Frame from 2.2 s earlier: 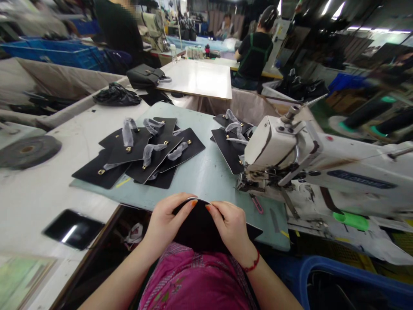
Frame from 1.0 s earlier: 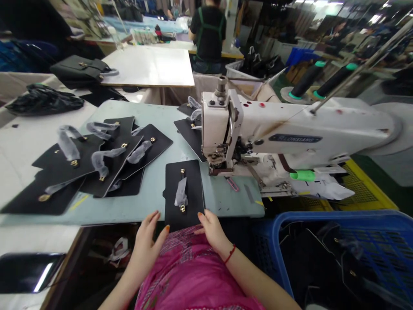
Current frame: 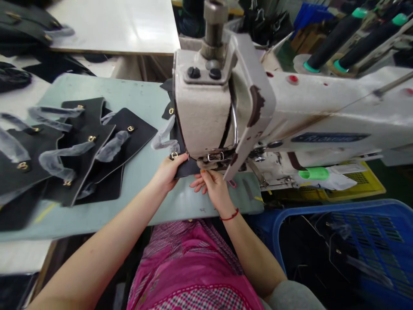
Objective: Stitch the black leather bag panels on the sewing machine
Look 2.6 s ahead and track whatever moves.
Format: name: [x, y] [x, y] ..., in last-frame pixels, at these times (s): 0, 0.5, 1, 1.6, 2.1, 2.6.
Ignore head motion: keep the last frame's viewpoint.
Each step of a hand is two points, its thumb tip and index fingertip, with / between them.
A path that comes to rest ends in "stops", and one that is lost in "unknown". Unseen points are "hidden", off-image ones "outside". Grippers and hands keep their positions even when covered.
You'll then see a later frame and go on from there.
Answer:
black leather panel with wrapped handle: [181, 148] [183, 156] [182, 153] [180, 149] [180, 149] [163, 151]
left hand: [190, 156]/[190, 154] [191, 155]/[190, 154] [191, 165]/[190, 163] [191, 161]/[189, 163] [189, 161]/[188, 164] [190, 169]/[188, 170]

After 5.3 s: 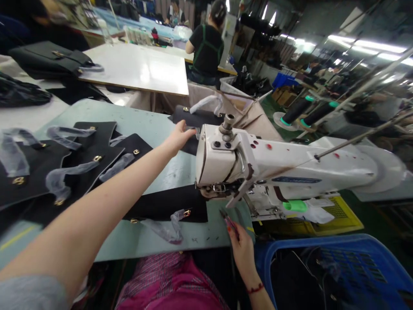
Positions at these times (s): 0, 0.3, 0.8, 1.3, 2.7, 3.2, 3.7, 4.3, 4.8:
black leather panel with wrapped handle: [165, 208] [165, 208] [166, 206] [163, 216] [164, 206] [164, 207] [162, 207] [161, 205] [168, 203]
left hand: [195, 130]/[193, 124] [163, 264]/[182, 259] [174, 212]/[178, 201] [176, 217]/[178, 212] [181, 199]/[182, 189] [180, 200]/[182, 189] [181, 205]/[180, 196] [177, 196]/[176, 195] [182, 186]/[176, 181]
right hand: [230, 226]/[226, 223] [213, 211]/[209, 209] [199, 206]/[204, 219] [199, 206]/[201, 218] [201, 216]/[197, 223] [200, 217]/[196, 225] [200, 218]/[198, 229] [201, 215]/[200, 228] [201, 202]/[199, 216]

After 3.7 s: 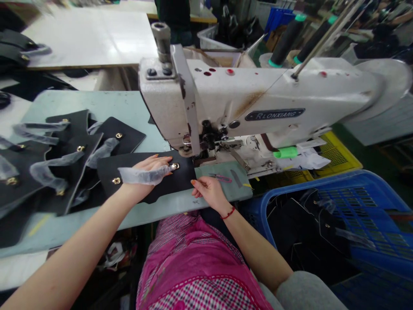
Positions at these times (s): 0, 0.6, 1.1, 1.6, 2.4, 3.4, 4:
black leather panel with wrapped handle: [147, 175] [148, 174] [153, 171] [153, 168] stops
left hand: [171, 172]/[170, 166] [168, 167]/[168, 167] [168, 156]/[165, 154] [167, 153]/[151, 156] [185, 168]/[181, 179] [187, 164]/[182, 177] [186, 159]/[180, 170]
right hand: [191, 180]/[194, 191] [191, 177]/[195, 189] [188, 166]/[192, 180] [187, 160]/[191, 175] [186, 161]/[191, 174] [188, 164]/[191, 174] [191, 172]/[190, 180]

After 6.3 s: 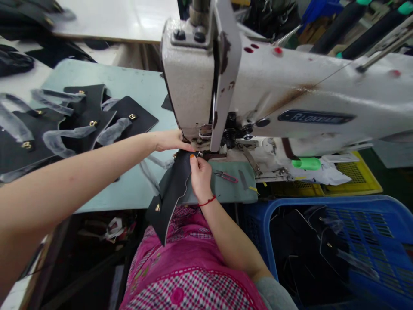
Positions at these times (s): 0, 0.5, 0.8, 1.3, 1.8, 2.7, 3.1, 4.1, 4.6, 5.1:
black leather panel with wrapped handle: [172, 189] [199, 194] [191, 183] [193, 198] [193, 200] [190, 198] [189, 184] [183, 162] [184, 159] [177, 151]
left hand: [196, 153]/[201, 142] [201, 152]/[199, 150] [169, 152]/[169, 143] [190, 179]/[188, 175] [190, 179]/[188, 174] [193, 167]/[189, 165] [193, 156]/[190, 155] unknown
right hand: [192, 156]/[193, 170] [196, 157]/[200, 167] [197, 176]/[199, 182] [199, 188]/[201, 183] [204, 185]/[201, 191] [202, 176]/[203, 186] [201, 165]/[202, 175] [199, 153]/[204, 169] [201, 152]/[200, 165] [198, 150]/[194, 163]

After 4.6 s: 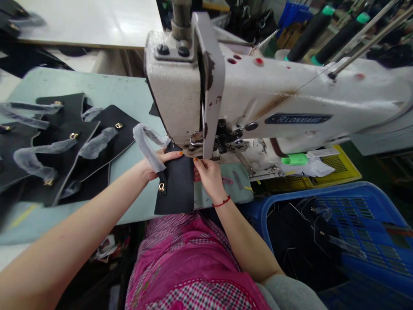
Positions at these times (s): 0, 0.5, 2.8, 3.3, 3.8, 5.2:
black leather panel with wrapped handle: [176, 165] [169, 158] [164, 154] [166, 159] [176, 166] [174, 158]
left hand: [184, 153]/[187, 151] [185, 143]/[186, 139] unknown
right hand: [193, 157]/[193, 170] [191, 155]/[188, 168] [187, 159]/[180, 166] [184, 165]/[182, 173] [188, 166]/[189, 177] [188, 161]/[196, 176]

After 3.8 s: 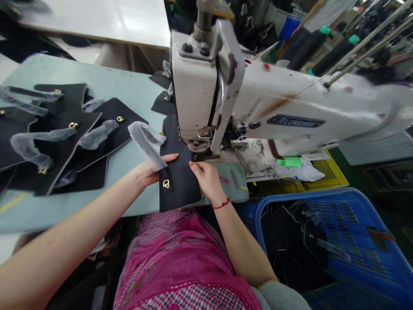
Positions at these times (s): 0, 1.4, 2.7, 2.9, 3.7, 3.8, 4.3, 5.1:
black leather panel with wrapped handle: [177, 162] [177, 154] [181, 166] [181, 168] [178, 163] [177, 161] [174, 155] [170, 153]
right hand: [189, 163]/[189, 174] [190, 158]/[196, 173] [201, 157]/[203, 164] [201, 157]/[203, 163] [200, 156]/[201, 164] [199, 156]/[200, 165] [196, 161]/[193, 168] [193, 175]/[186, 177]

